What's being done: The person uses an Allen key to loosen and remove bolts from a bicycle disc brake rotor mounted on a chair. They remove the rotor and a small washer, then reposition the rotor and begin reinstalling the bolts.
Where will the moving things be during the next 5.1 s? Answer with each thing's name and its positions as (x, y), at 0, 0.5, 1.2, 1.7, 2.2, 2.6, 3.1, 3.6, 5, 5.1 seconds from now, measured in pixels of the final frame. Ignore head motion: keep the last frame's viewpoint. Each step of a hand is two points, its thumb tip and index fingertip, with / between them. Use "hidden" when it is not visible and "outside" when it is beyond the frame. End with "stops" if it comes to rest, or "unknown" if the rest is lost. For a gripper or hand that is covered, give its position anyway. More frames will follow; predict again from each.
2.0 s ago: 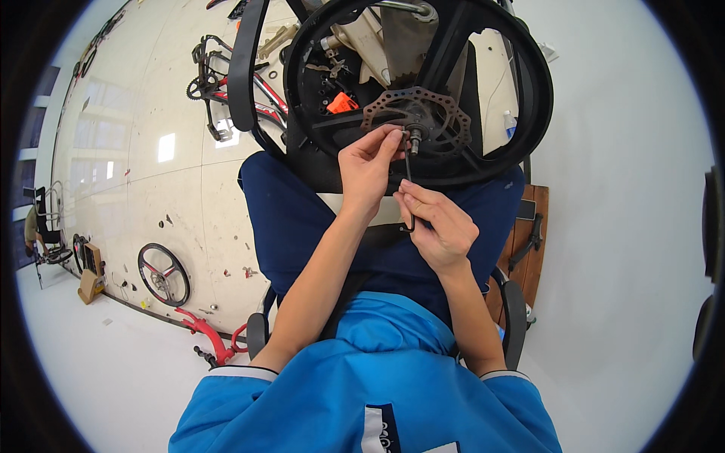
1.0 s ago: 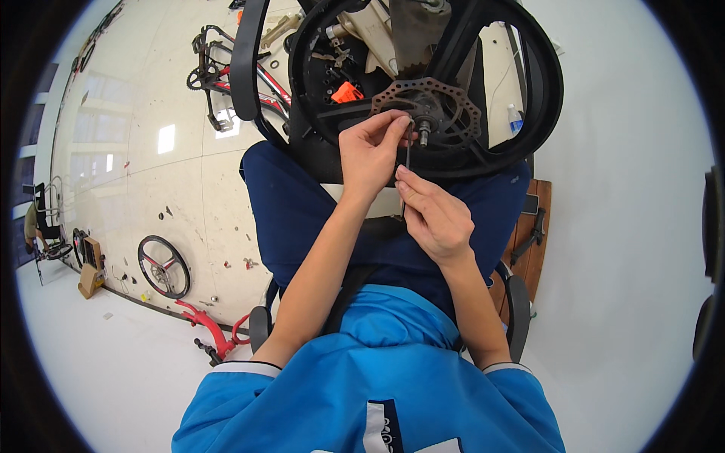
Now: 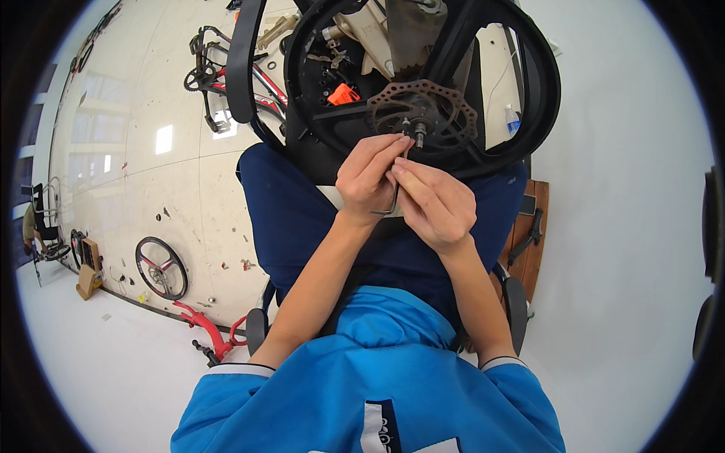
left hand: (404, 150)/(404, 137) (406, 131)/(404, 117) (404, 130)/(399, 119) (405, 133)/(401, 119) (406, 132)/(402, 118) (403, 148)/(399, 132) (405, 151)/(401, 135) (406, 148)/(403, 135) (404, 142)/(398, 130) (405, 142)/(397, 130)
right hand: (401, 178)/(401, 169) (408, 181)/(402, 168) (412, 183)/(403, 165) (402, 184)/(400, 178) (404, 183)/(399, 167) (404, 173)/(401, 158) (400, 187)/(390, 168) stops

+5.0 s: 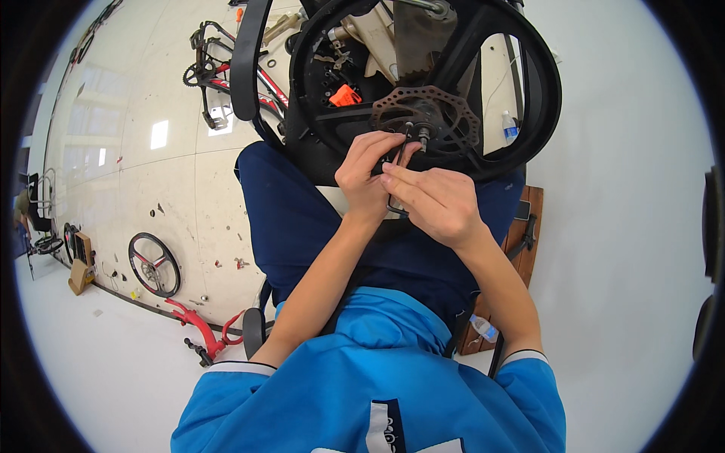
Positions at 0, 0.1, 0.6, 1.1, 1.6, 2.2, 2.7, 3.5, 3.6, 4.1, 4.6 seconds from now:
left hand: (406, 146)/(401, 134) (407, 146)/(401, 134) (405, 151)/(409, 137) (410, 147)/(404, 139) (402, 151)/(410, 139) (408, 150)/(408, 139) (404, 149)/(408, 137) (405, 149)/(406, 140) (407, 149)/(406, 140) (400, 149)/(401, 139) (365, 185)/(374, 187)
right hand: (398, 187)/(390, 177) (396, 187)/(392, 175) (395, 216)/(386, 196) (385, 200)/(400, 193) (390, 224)/(395, 206) (388, 211)/(380, 190) (390, 217)/(396, 206) (402, 209)/(407, 202) (397, 207)/(407, 207) (381, 208)/(389, 207) (401, 221)/(372, 200)

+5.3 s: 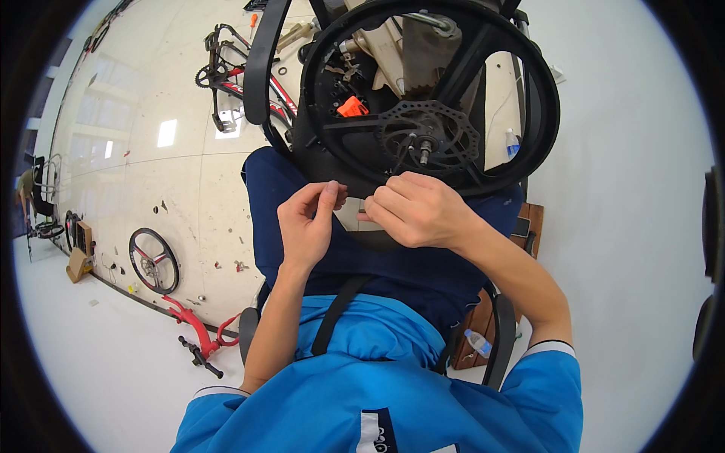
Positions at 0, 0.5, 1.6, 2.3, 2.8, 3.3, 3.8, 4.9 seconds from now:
black L-shaped Allen key: (397, 172) (395, 181) (408, 260) (414, 252) (423, 252) (455, 238) (477, 165) (424, 175)
small silver rotor bolt: (387, 171) (387, 171) hidden (409, 144) (425, 135) stops
left hand: (333, 186)/(342, 187) (378, 168)/(377, 164) (385, 177)/(388, 171) (408, 151)/(403, 146) (423, 137)/(420, 131) (422, 138)/(421, 129) stops
right hand: (368, 213)/(382, 207) (379, 225)/(384, 213) (410, 266)/(417, 259) (413, 260)/(420, 252) (419, 256)/(425, 249) (451, 241)/(460, 235) (481, 178)/(491, 172) (433, 179)/(429, 161)

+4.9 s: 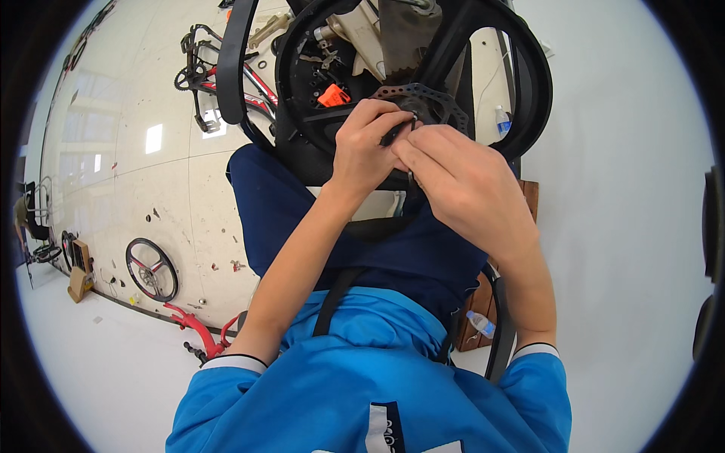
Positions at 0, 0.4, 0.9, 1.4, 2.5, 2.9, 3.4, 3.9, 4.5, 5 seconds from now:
black L-shaped Allen key: (411, 164) (413, 159) (413, 167) (414, 175) (410, 168) (418, 164) (419, 156) (429, 165) (406, 215) (404, 186)
left hand: (410, 128)/(409, 112) (413, 128)/(410, 114) (408, 128)/(410, 114) (409, 130)/(413, 114) (409, 139)/(418, 132) (409, 138)/(421, 127) (409, 138)/(422, 128) (405, 128)/(401, 113) (417, 132)/(414, 122) (380, 141)/(376, 130)
right hand: (421, 168)/(416, 149) (421, 184)/(413, 163) (417, 182)/(408, 160) (415, 168)/(418, 154) (388, 209)/(404, 199) (410, 180)/(419, 189) (427, 194)/(421, 174) (433, 188)/(447, 177) (409, 246)/(413, 249) (420, 208)/(411, 211)

